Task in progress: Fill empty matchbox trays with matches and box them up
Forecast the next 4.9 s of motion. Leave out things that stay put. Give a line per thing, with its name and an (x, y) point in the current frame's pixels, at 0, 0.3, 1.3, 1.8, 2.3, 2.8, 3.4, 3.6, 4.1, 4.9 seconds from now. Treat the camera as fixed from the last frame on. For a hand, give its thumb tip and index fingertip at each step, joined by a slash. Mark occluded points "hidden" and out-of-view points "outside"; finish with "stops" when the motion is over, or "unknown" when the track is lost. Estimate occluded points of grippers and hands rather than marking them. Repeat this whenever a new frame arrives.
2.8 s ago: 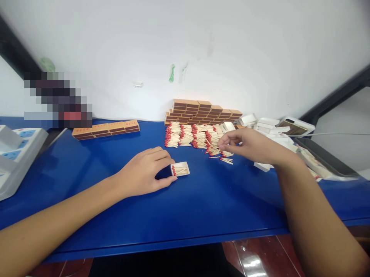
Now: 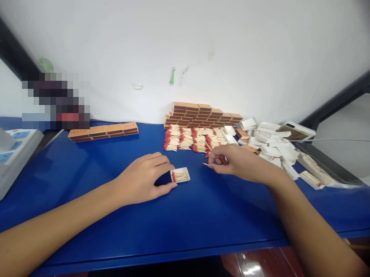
red-tipped match: (206, 164) (181, 176) hidden hidden hidden hidden hidden hidden hidden hidden
small bunch of red-tipped matches: hidden hidden (222, 166) (218, 167) (190, 170) (180, 177) hidden hidden hidden hidden
small bunch of red-tipped matches: hidden hidden hidden hidden hidden hidden hidden (229, 162) (227, 162) (182, 177)
right hand: (209, 167)/(214, 170) (188, 175)/(188, 177) (227, 168)/(233, 170) (221, 168)/(225, 169) (194, 172)/(197, 174) (184, 177)/(186, 179) (233, 162)/(238, 161) (227, 164)/(233, 165) (226, 165)/(231, 167) (185, 179)/(187, 179)

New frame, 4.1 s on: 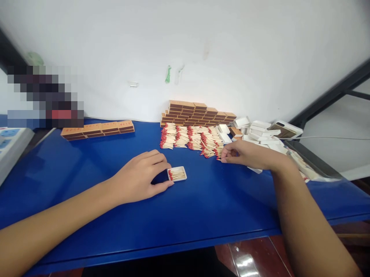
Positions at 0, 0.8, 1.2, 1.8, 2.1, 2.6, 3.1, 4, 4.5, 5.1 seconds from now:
small bunch of red-tipped matches: (220, 159) (177, 174) hidden hidden hidden hidden hidden hidden hidden hidden
small bunch of red-tipped matches: hidden hidden hidden (220, 156) (220, 157) (220, 157) (219, 157) (179, 170) (179, 174) (176, 175)
right hand: (219, 162)/(225, 164) (180, 175)/(182, 176) (223, 151)/(228, 153) (220, 159)/(224, 160) (220, 159)/(224, 159) (218, 158)/(222, 158) (218, 159)/(222, 159) (184, 171)/(185, 172) (183, 171)/(186, 173) (176, 179)/(175, 180)

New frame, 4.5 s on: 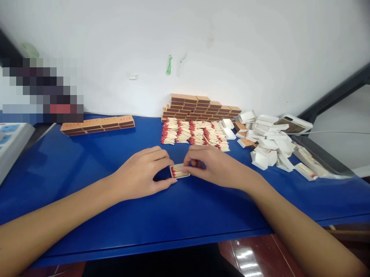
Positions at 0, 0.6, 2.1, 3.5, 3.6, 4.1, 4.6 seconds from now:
right hand: (185, 167)/(188, 170) (177, 176)/(177, 177) (210, 153)/(213, 157) (211, 146)/(214, 149) (216, 149)/(218, 149) (211, 152)/(215, 154) (213, 156)/(214, 156)

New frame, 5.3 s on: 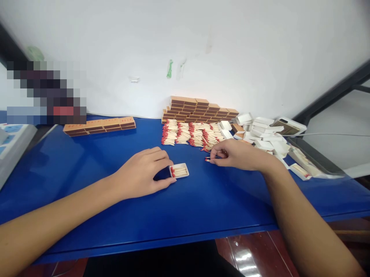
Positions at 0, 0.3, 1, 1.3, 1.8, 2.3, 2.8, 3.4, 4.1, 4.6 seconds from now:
small bunch of red-tipped matches: (209, 160) (199, 157) hidden hidden hidden hidden hidden hidden hidden hidden
red-tipped match: hidden hidden hidden (211, 158) (205, 156) (179, 169) hidden hidden hidden hidden
right hand: (212, 163)/(214, 164) (201, 160)/(207, 162) (193, 157)/(194, 160) (214, 151)/(216, 153) (207, 156)/(210, 159) (184, 170)/(185, 172) (191, 167)/(193, 171) (209, 147)/(211, 151) (215, 150)/(214, 153) (215, 150)/(215, 152)

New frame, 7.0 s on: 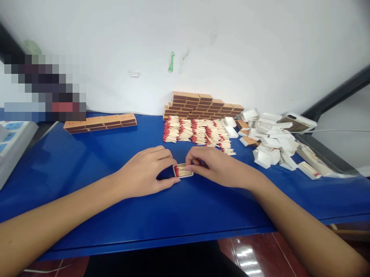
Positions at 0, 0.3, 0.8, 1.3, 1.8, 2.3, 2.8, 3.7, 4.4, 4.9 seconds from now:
small bunch of red-tipped matches: hidden hidden (214, 151) (214, 151) (214, 151) (213, 151) (200, 156) hidden hidden hidden
red-tipped match: hidden hidden hidden hidden hidden hidden hidden hidden (211, 147) (204, 150)
right hand: (186, 166)/(190, 169) (218, 146)/(222, 150) (218, 149)/(221, 153) (216, 144)/(220, 146) (217, 148)/(220, 151) (216, 150)/(218, 154) (201, 156)/(207, 161) (199, 151)/(201, 154) (215, 147)/(214, 149) (205, 149)/(209, 153)

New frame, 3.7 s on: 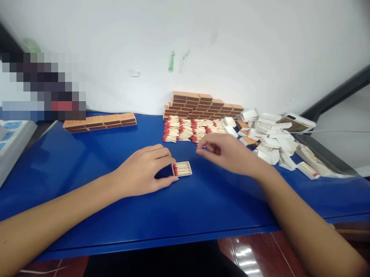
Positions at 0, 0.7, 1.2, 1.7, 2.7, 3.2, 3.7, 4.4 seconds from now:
red-tipped match: hidden (211, 147) (204, 150) (180, 168) hidden hidden hidden hidden
red-tipped match: hidden hidden hidden hidden hidden (210, 147) (209, 148) (181, 163)
right hand: (199, 151)/(201, 154) (215, 147)/(214, 149) (205, 149)/(209, 153) (182, 169)/(186, 171) (207, 144)/(212, 149) (211, 147)/(213, 150) (211, 147)/(213, 151) (187, 165)/(187, 167)

